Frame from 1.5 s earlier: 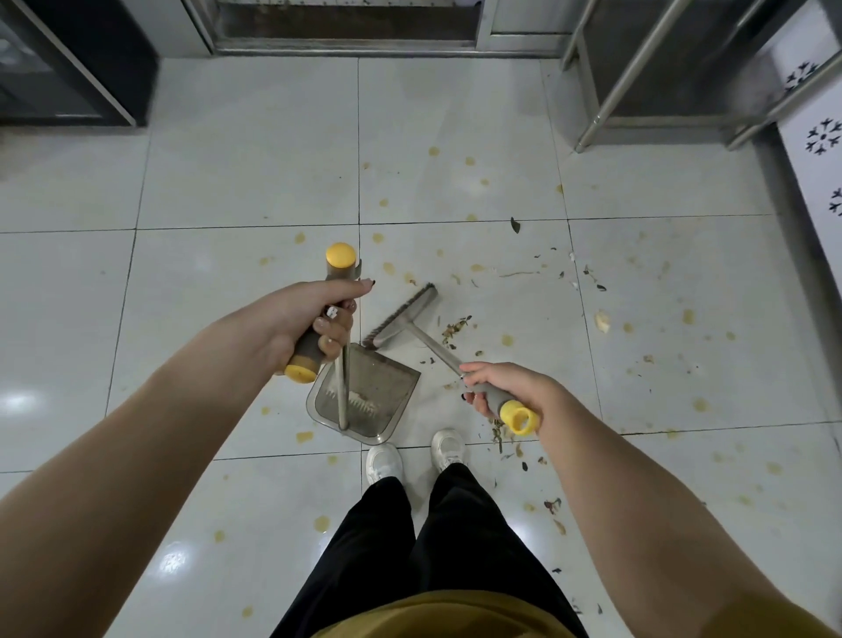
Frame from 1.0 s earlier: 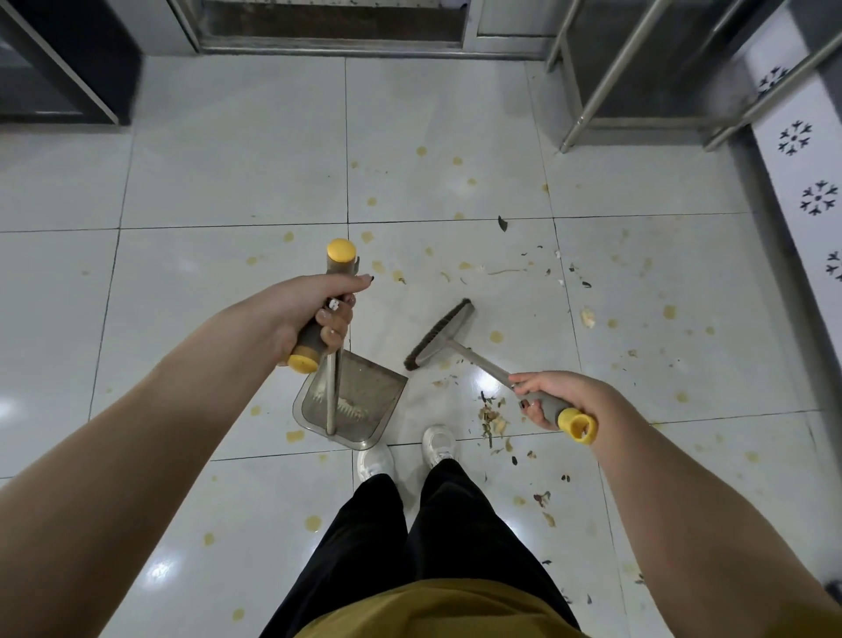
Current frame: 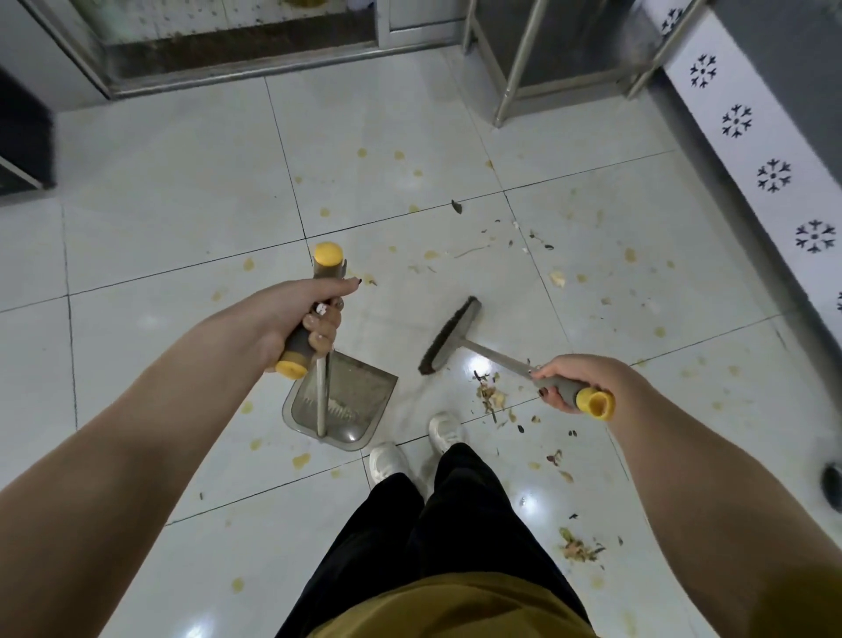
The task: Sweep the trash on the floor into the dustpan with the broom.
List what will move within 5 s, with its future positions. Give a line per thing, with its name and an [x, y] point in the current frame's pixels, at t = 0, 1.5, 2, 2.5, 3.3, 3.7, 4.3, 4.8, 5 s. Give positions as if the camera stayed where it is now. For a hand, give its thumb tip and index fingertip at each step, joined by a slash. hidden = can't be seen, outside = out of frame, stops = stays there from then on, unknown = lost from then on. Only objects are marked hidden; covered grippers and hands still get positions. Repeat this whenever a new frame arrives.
gray broom with yellow-tipped handle: [497, 358] [576, 386] [407, 264] [384, 214] [519, 198] [490, 135] [524, 109] [581, 167] [585, 177]
gray long-handled dustpan: [338, 399] [448, 461] [313, 297] [311, 175] [377, 151] [407, 98] [479, 10] [484, 20] [492, 27]
pile of food scraps and peels: [492, 395] [516, 401] stops
left hand: [364, 281]/[333, 300] [446, 297]/[427, 319] [320, 162]/[293, 180] [315, 69]/[292, 96] [405, 32]/[380, 40] outside/[411, 2] outside outside outside
right hand: [529, 383]/[539, 390] [602, 405]/[606, 410] [432, 280]/[444, 284] [405, 231]/[417, 238] [536, 212]/[542, 214] [506, 157]/[513, 164] [539, 130]/[541, 133] [587, 188]/[592, 186] [582, 196]/[587, 198]

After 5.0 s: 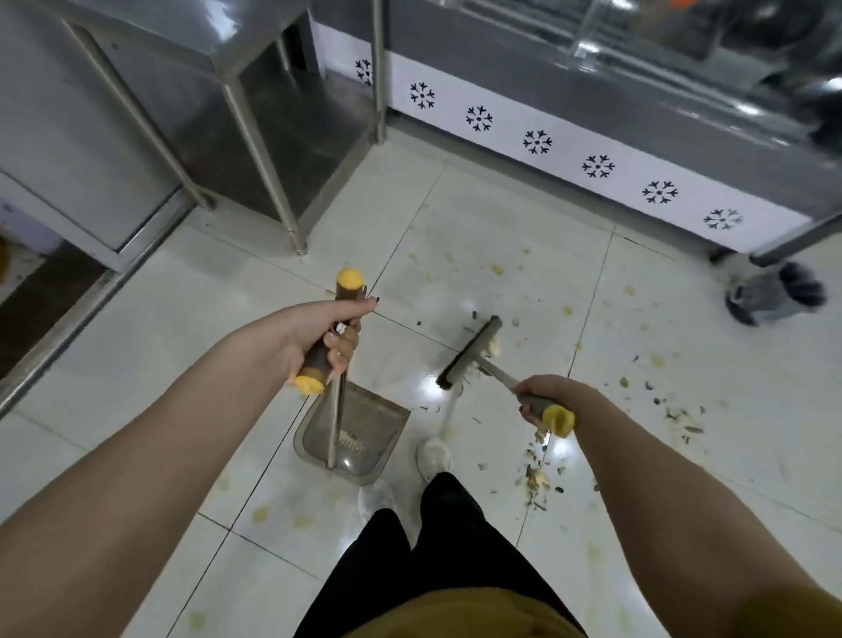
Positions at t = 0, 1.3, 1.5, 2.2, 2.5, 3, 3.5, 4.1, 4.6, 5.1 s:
gray broom with yellow-tipped handle: [497, 374] [569, 355] [596, 392] [486, 342] [465, 363] [530, 393] [448, 401] [510, 441] [536, 425] [436, 402]
gray long-handled dustpan: [350, 430] [490, 337] [484, 358] [424, 393] [405, 393] [397, 407] [356, 437] [376, 464] [414, 449] [326, 446]
left hand: [382, 301]/[352, 321] [530, 250]/[501, 257] [540, 269]/[511, 273] [474, 280]/[446, 291] [453, 283]/[427, 293] [458, 300]/[429, 310] [422, 326]/[386, 337] [444, 344]/[414, 352] [485, 356]/[449, 362] [391, 331]/[357, 339]
right hand: [512, 395]/[521, 397] [584, 380]/[585, 387] [604, 415]/[608, 421] [497, 365]/[503, 372] [485, 378]/[491, 383] [550, 412]/[552, 423] [480, 426]/[484, 439] [540, 469]/[546, 483] [560, 452]/[565, 459] [466, 416]/[475, 428]

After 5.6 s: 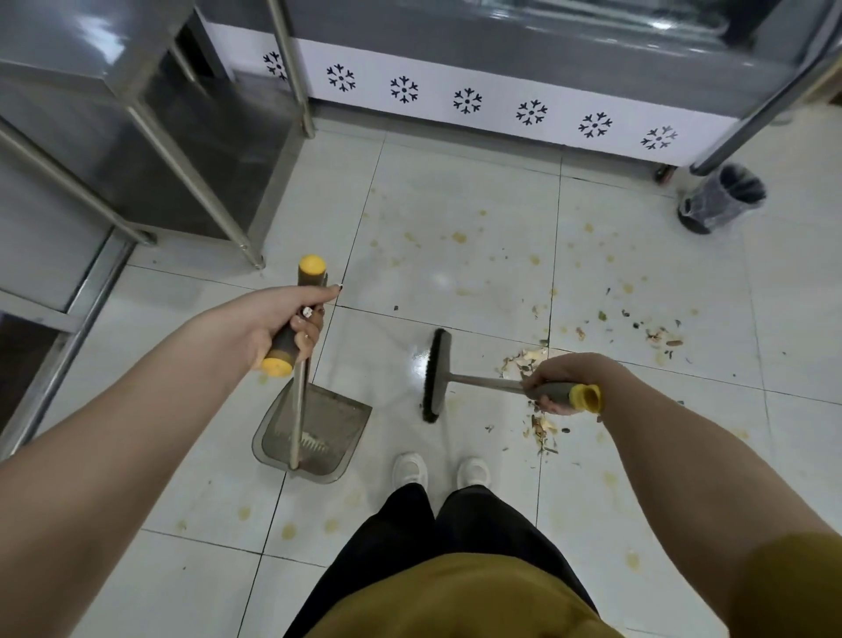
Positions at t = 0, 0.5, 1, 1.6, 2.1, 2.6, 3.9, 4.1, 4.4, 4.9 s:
gray broom with yellow-tipped handle: [487, 383] [504, 364] [548, 394] [657, 393] [590, 415] [634, 413] [747, 468] [776, 462] [776, 415] [656, 268]
gray long-handled dustpan: [312, 431] [371, 399] [442, 421] [609, 442] [560, 464] [529, 466] [702, 523] [733, 521] [744, 474] [654, 292]
pile of food scraps and peels: [541, 421] [541, 421] [541, 421] [541, 421] [541, 421] [705, 447] outside outside [576, 402] [576, 402]
left hand: [344, 290]/[317, 307] [398, 275]/[370, 289] [455, 277]/[437, 291] [591, 300]/[583, 318] [550, 318]/[538, 340] [519, 329]/[506, 349] [686, 366]/[686, 387] [719, 356]/[722, 379] [739, 317]/[739, 336] [661, 182]/[652, 186]
right hand: [523, 394]/[530, 404] [543, 380]/[550, 387] [583, 409]/[591, 419] [691, 410]/[706, 415] [635, 431]/[645, 437] [665, 428]/[673, 432] [798, 488]/[814, 494] [823, 482]/[835, 486] [824, 441]/[834, 445] [681, 292]/[685, 297]

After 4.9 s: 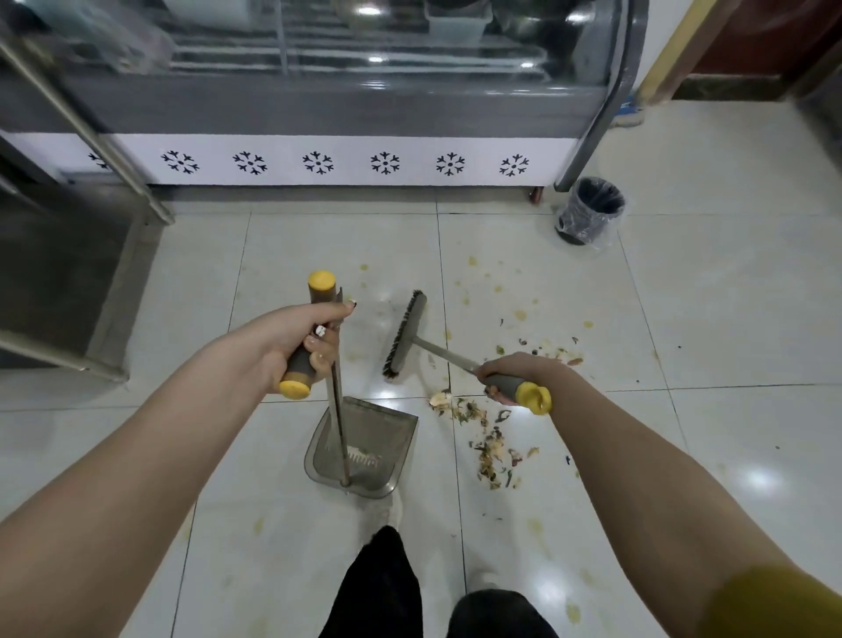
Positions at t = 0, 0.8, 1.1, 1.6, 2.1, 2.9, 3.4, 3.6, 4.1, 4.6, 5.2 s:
gray broom with yellow-tipped handle: [447, 355] [441, 320] [500, 358] [472, 359] [544, 412] [575, 329] [629, 392] [625, 349] [630, 353] [625, 437] [651, 450]
gray long-handled dustpan: [359, 446] [358, 310] [378, 339] [402, 353] [410, 365] [521, 304] [538, 305] [555, 298] [578, 288] [547, 295] [561, 323]
pile of food scraps and peels: [488, 445] [488, 445] [488, 445] [488, 445] [493, 440] [539, 406] stops
left hand: [358, 307]/[332, 324] [385, 231]/[357, 241] [418, 236]/[393, 240] [434, 245]/[409, 248] [474, 276]/[445, 275] [557, 235]/[531, 231] [602, 246]/[573, 239] [608, 242]/[580, 236] [633, 245]/[606, 234] [638, 274]/[612, 256] [647, 290]/[620, 272]
right hand: [475, 378]/[482, 382] [456, 349]/[458, 353] [519, 389]/[523, 392] [485, 387]/[488, 391] [565, 447]/[568, 454] [579, 351]/[581, 358] [647, 426]/[651, 435] [633, 384]/[635, 391] [633, 374]/[624, 382] [639, 460]/[631, 464] [657, 466]/[648, 465]

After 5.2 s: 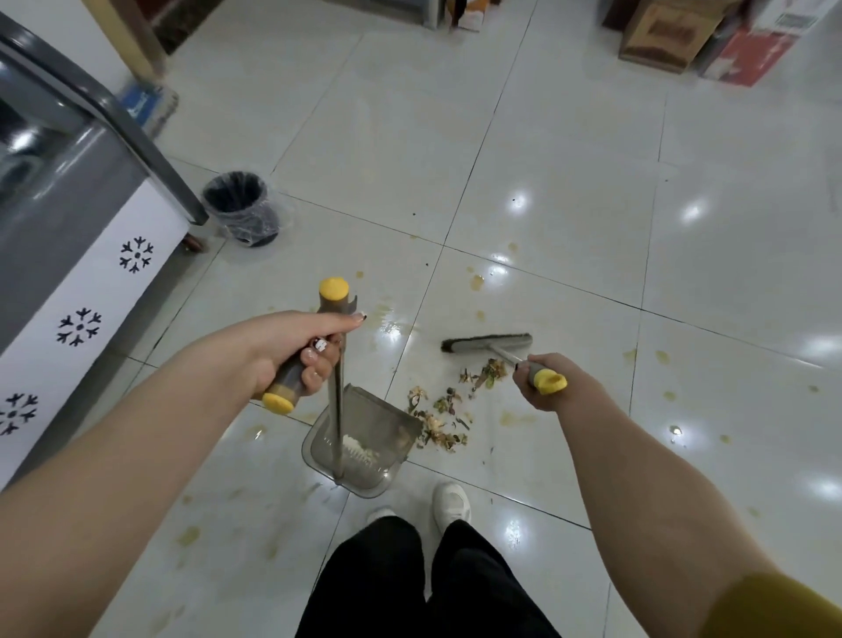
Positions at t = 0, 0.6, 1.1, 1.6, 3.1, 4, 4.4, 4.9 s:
gray broom with yellow-tipped handle: [507, 357] [447, 488] [471, 470] [476, 513] [443, 443] [456, 520] [467, 518] [476, 567]
gray long-handled dustpan: [360, 441] [239, 536] [210, 579] [237, 562] [209, 525] [182, 585] [137, 637] outside
pile of food scraps and peels: [441, 417] [394, 469] [391, 474] [391, 474] [391, 474] [401, 464] [407, 471] [407, 471]
left hand: [368, 319]/[333, 340] [319, 408]/[270, 422] [280, 441]/[229, 459] [295, 462]/[241, 473] [264, 403]/[209, 420] [254, 469]/[195, 473] [188, 511]/[142, 506] outside
right hand: [521, 360]/[518, 369] [478, 489]/[476, 497] [485, 514]/[496, 523] [475, 572]/[479, 577] [463, 506]/[474, 499] [503, 598]/[514, 595] [477, 592]/[489, 580] [478, 627]/[490, 608]

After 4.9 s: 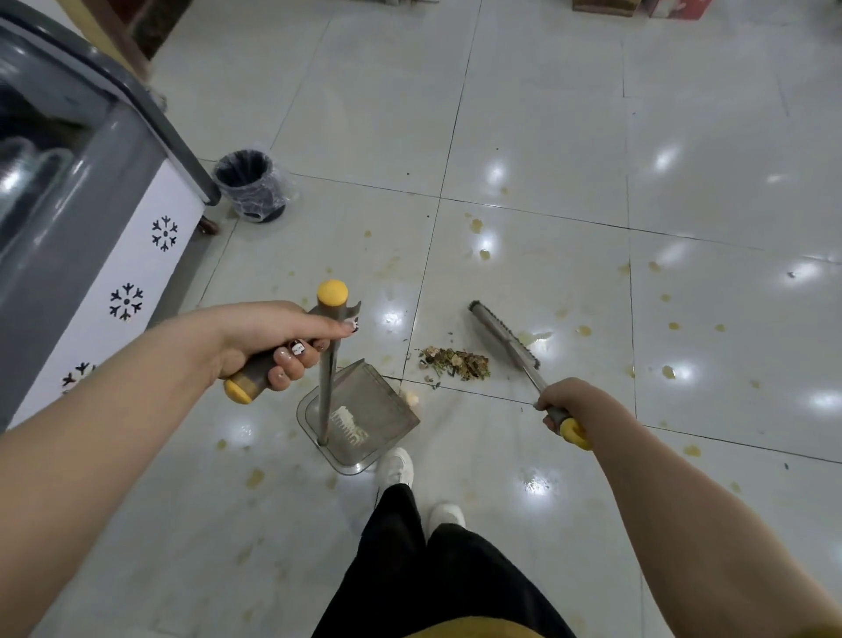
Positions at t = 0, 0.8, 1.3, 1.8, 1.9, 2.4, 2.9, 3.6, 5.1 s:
gray broom with yellow-tipped handle: [531, 372] [505, 381] [447, 426] [453, 387] [451, 379] [443, 412] [401, 461] [411, 419] [394, 435]
gray long-handled dustpan: [355, 417] [344, 443] [331, 446] [323, 451] [324, 451] [319, 452] [309, 482] [307, 464] [300, 485]
pile of food scraps and peels: [453, 363] [453, 363] [411, 386] [370, 408] [370, 408] [370, 408] [320, 461] [321, 449] [307, 472]
left hand: [361, 333]/[319, 344] [356, 341]/[332, 359] [342, 345]/[321, 360] [329, 354]/[308, 371] [325, 357]/[303, 373] [311, 362]/[291, 377] [311, 374]/[295, 389] [299, 384]/[277, 399] [305, 392]/[283, 406]
right hand: [541, 408]/[547, 403] [514, 417]/[523, 419] [450, 475]/[455, 480] [470, 422]/[477, 422] [468, 417]/[472, 413] [450, 450]/[462, 458] [429, 473]/[447, 482] [417, 446]/[429, 454] [427, 440]/[443, 454]

